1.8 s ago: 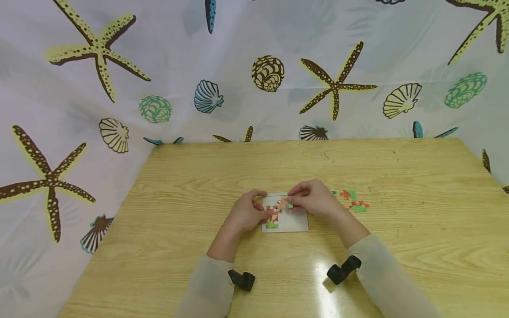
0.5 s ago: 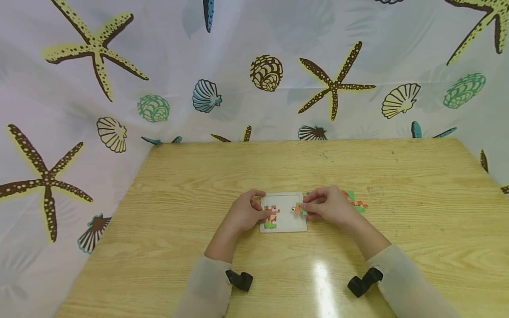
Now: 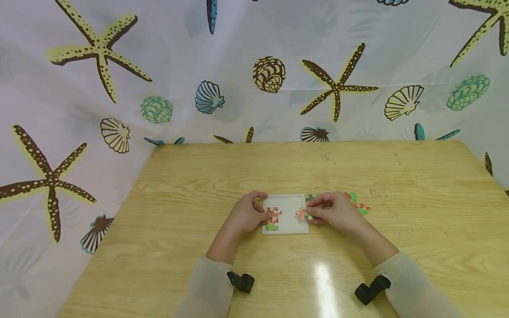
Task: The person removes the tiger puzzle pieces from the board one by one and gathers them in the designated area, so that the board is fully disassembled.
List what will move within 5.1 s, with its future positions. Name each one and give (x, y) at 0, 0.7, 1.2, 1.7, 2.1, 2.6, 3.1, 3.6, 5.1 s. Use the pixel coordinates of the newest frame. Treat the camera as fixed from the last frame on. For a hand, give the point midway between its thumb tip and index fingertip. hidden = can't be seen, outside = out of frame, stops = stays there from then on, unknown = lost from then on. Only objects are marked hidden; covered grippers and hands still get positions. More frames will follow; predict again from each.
orange and green puzzle piece with tiger eye: (304, 215) (311, 213) (315, 218) (318, 223) (318, 226) (317, 227) (317, 228) stops
right hand: (288, 204) (295, 203) (299, 207) (301, 212) (301, 215) (299, 215) (299, 217) (299, 217) (292, 215)

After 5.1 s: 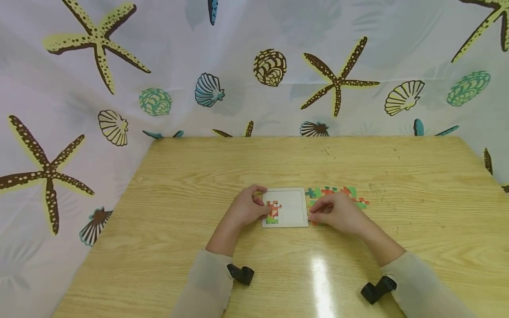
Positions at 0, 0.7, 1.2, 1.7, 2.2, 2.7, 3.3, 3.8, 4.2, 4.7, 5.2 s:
right hand: (291, 210) (283, 208) (278, 207) (272, 206) (267, 203) (266, 203) (265, 202) (264, 200) (265, 198) stops

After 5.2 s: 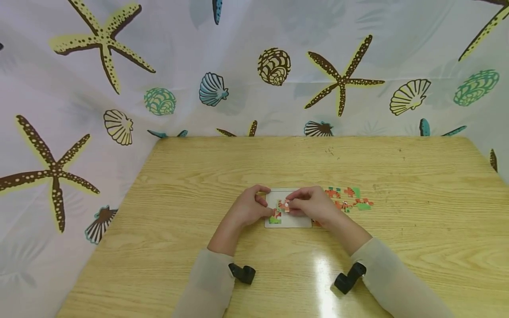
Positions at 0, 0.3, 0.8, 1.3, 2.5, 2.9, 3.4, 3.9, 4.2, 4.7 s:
orange and white tiger puzzle piece: (284, 206) (285, 206) (290, 208) (291, 212) (303, 211) (308, 212) (313, 213) (320, 216) (325, 216) (332, 217)
right hand: (272, 197) (273, 197) (277, 199) (277, 201) (288, 201) (293, 203) (297, 204) (304, 206) (307, 205) (313, 206)

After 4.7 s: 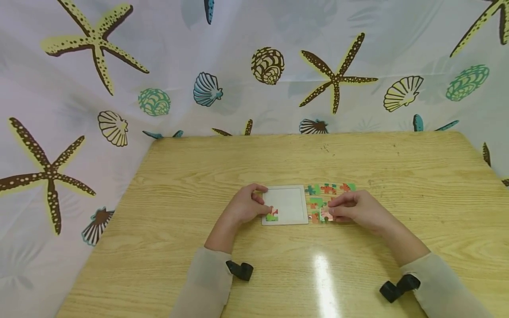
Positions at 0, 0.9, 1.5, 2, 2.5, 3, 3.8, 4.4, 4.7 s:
right hand: (308, 203) (314, 206) (315, 208) (315, 208) (314, 208) (310, 209) (299, 210) (290, 212) (287, 213)

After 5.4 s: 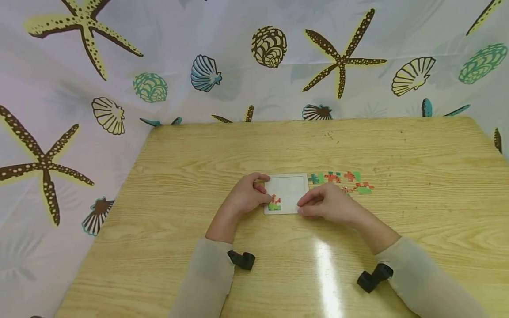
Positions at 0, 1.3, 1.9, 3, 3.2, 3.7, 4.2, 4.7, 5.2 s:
green corner puzzle piece with orange patch: (275, 204) (275, 204) (275, 204) (278, 206) (279, 206) (280, 205) (288, 206) (295, 205) (301, 205)
right hand: (281, 204) (265, 194) (264, 193) (265, 196) (266, 196) (266, 195) (274, 197) (282, 196) (287, 197)

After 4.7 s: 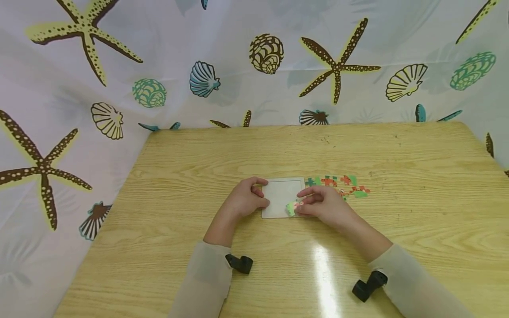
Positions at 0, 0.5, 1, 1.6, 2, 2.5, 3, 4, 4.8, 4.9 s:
green corner puzzle piece with orange patch: (293, 208) (299, 209) (303, 207) (317, 206) (325, 205) (332, 205) (338, 204) (348, 204) (355, 207) (355, 207)
right hand: (279, 199) (285, 200) (289, 199) (300, 198) (308, 198) (316, 197) (321, 195) (330, 196) (335, 197) (334, 198)

